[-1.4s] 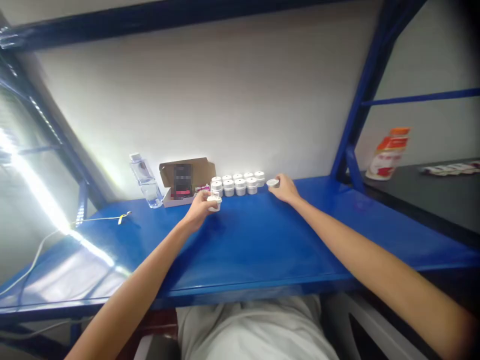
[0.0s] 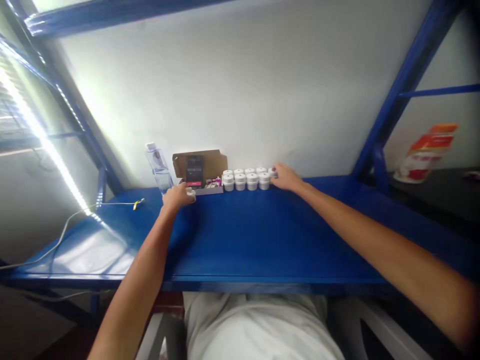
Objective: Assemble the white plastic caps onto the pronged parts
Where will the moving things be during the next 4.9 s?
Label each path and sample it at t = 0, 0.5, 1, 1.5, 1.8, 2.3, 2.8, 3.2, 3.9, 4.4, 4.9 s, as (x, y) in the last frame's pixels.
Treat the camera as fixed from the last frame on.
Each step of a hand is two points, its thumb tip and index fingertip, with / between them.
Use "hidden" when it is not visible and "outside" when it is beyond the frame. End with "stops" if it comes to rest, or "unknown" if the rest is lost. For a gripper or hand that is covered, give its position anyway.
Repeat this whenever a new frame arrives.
white pronged plug part: (191, 194) (170, 194) stops
white pronged plug part: (275, 184) (279, 193) (246, 207) (261, 203) (254, 199) (258, 203) (259, 206) (250, 191) (227, 188) (228, 198) (187, 196)
white plastic cap: (261, 170) (280, 184) (254, 205) (264, 200) (260, 197) (263, 202) (264, 204) (255, 191) (290, 178) stops
white plastic cap: (264, 177) (264, 177) (264, 177) (264, 177) (264, 177) (264, 177) (264, 177) (264, 177) (264, 177) (264, 177) (272, 182)
left hand: (194, 200)/(189, 189) (175, 200)/(161, 189) (248, 205)/(241, 194) (256, 210)/(263, 206) (251, 205)/(251, 200) (259, 214)/(254, 200) (262, 207)/(252, 202) (247, 183)/(245, 192) (224, 186)/(227, 182) (230, 201)/(228, 196) (191, 199)/(188, 192)
right hand: (273, 180)/(271, 173) (276, 188)/(278, 184) (246, 194)/(255, 208) (249, 188)/(259, 202) (249, 186)/(253, 197) (248, 191)/(252, 204) unknown

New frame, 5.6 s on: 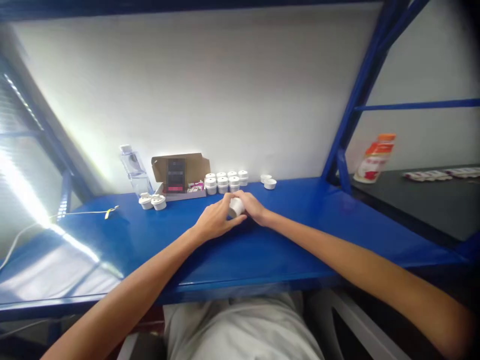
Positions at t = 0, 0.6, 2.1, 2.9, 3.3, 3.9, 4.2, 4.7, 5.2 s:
white pronged plug part: (235, 209) (228, 194) (218, 204) (173, 201) stops
white plastic cap: (238, 202) (236, 193) (256, 180) stops
white pronged plug part: (243, 181) (243, 181) (243, 181) (243, 181) (237, 188) (226, 202) (235, 209) (204, 189) (212, 197)
white plastic cap: (243, 174) (243, 174) (243, 174) (243, 174) (241, 177) (229, 200) (237, 206) (250, 184) (258, 183)
left hand: (242, 216)/(236, 198) (223, 187)/(222, 194) (221, 208)/(215, 201) (177, 205)/(171, 196) (182, 202)/(180, 192) (235, 212)/(230, 196) (239, 216)/(230, 210) (204, 183)/(200, 188) (217, 200)/(213, 196)
right hand: (233, 191)/(233, 204) (231, 186)/(229, 194) (247, 199)/(249, 193) (247, 201)/(242, 192) (242, 189)/(240, 176) (224, 188)/(225, 204) (223, 194)/(229, 208) (248, 187)/(247, 179) (258, 186)/(259, 185)

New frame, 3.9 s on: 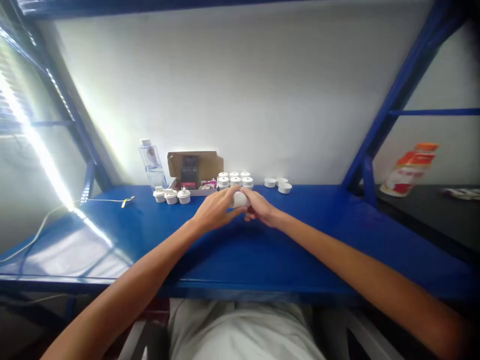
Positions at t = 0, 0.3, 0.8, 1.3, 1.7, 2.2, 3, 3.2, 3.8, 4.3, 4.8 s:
white pronged plug part: (239, 201) (248, 210) (218, 186) (226, 195) (221, 197) (207, 194) (198, 194) stops
white plastic cap: (244, 199) (252, 207) (265, 185) (273, 185) stops
white pronged plug part: (247, 186) (247, 186) (247, 186) (247, 186) (247, 186) (247, 195) (238, 200) (242, 201) (223, 186) (224, 196) (223, 201)
white plastic cap: (247, 180) (247, 180) (247, 180) (247, 180) (247, 180) (247, 189) (244, 199) (248, 201) (246, 182) (259, 187) (260, 188)
left hand: (248, 212)/(243, 195) (252, 216)/(242, 209) (218, 181)/(213, 185) (230, 198)/(226, 194) (224, 205)/(224, 195) (213, 204)/(205, 193) (242, 207)/(241, 193) (239, 213)/(249, 207) (224, 178)/(224, 190) (230, 197)/(226, 194) (226, 204)/(220, 199)
right hand: (238, 187)/(237, 203) (237, 193)/(242, 208) (262, 188)/(261, 180) (272, 188)/(273, 187) (259, 191)/(258, 176) (244, 194)/(243, 187) (241, 187)/(236, 196) (240, 187)/(239, 202) (247, 189)/(239, 181) (259, 190)/(261, 186) (256, 196)/(258, 196)

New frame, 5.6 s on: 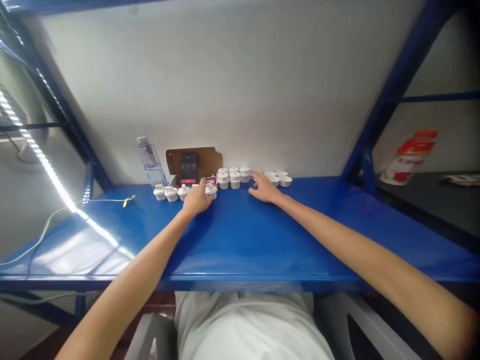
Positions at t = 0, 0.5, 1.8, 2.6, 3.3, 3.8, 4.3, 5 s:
white pronged plug part: (245, 178) (245, 188) hidden (222, 194) (204, 206) (178, 203) (149, 200) (149, 200)
white plastic cap: (245, 170) (245, 180) (246, 187) (257, 179) stops
white pronged plug part: (235, 185) (235, 185) (235, 185) (235, 185) (244, 205) (242, 205) (234, 195) (236, 193)
white plastic cap: (235, 176) (235, 176) (235, 176) (235, 176) (243, 195) stops
right hand: (250, 189)/(247, 175) (242, 186)/(246, 177) (244, 194)/(241, 184) (254, 186)/(252, 174) (238, 198)/(242, 197) (233, 196)/(239, 196) (236, 184)/(230, 193) (236, 181)/(237, 194)

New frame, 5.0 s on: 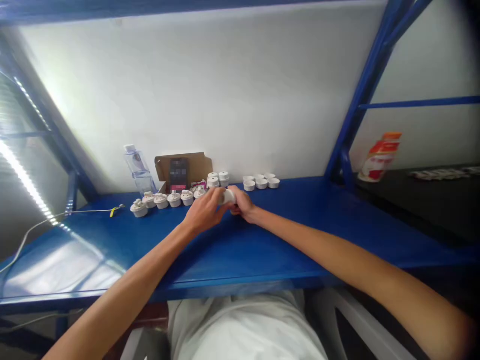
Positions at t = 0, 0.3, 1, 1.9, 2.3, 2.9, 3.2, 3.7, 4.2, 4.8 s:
white pronged plug part: (227, 198) (201, 189) (207, 199) (198, 212) (156, 211) stops
white plastic cap: (233, 196) (223, 194) (236, 189) (237, 181) stops
white pronged plug part: (224, 183) (224, 183) (224, 183) (224, 183) (224, 183) (231, 210) (220, 206) (220, 199) (204, 192) (206, 198)
white plastic cap: (223, 176) (223, 176) (223, 176) (223, 176) (223, 176) (230, 200) (223, 200) (230, 199) (232, 196) (235, 192)
left hand: (230, 204)/(228, 195) (201, 181)/(200, 193) (211, 200)/(206, 196) (198, 218)/(200, 205) (161, 217)/(155, 207) (226, 217)/(218, 204) (225, 216)/(223, 194) (227, 205)/(223, 195) (204, 188)/(204, 191) (205, 204)/(203, 196)
right hand: (227, 186)/(228, 198) (224, 201)/(216, 191) (225, 200)/(229, 199) (226, 203)/(231, 190) (226, 201)/(226, 187) (223, 199)/(228, 195) (222, 191)/(225, 204) (224, 186)/(225, 202) (231, 201)/(230, 190) (235, 196)/(235, 187)

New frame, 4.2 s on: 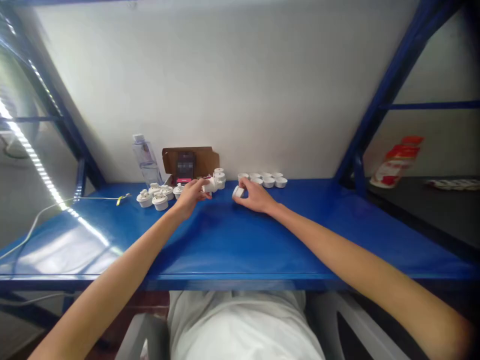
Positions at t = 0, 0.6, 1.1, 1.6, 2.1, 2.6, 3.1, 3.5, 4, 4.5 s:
white pronged plug part: (210, 186) (212, 192) (218, 194) (209, 191) (203, 204) (177, 205) (176, 202) stops
white plastic cap: (238, 192) (241, 189) (245, 183) stops
white pronged plug part: (220, 185) (220, 185) (220, 185) (220, 185) (220, 185) (220, 185) (235, 210) (228, 202) (217, 195) (213, 193)
white plastic cap: (220, 177) (220, 177) (220, 177) (220, 177) (220, 177) (220, 177) (236, 199) (233, 199) (225, 190) (222, 193)
left hand: (211, 182)/(210, 185) (211, 199)/(208, 190) (215, 200)/(212, 192) (209, 199)/(212, 187) (206, 213)/(207, 200) (188, 205)/(177, 196) (186, 195)/(183, 190) (232, 210)/(232, 201) (215, 179)/(215, 193) (214, 179)/(216, 193)
right hand: (236, 197)/(236, 186) (240, 192)/(241, 183) (229, 202)/(233, 197) (232, 200)/(235, 195) (228, 206)/(226, 201) (223, 193)/(218, 176) (228, 197)/(237, 203) (228, 188)/(228, 203) (224, 187)/(224, 187) (225, 201)/(218, 194)

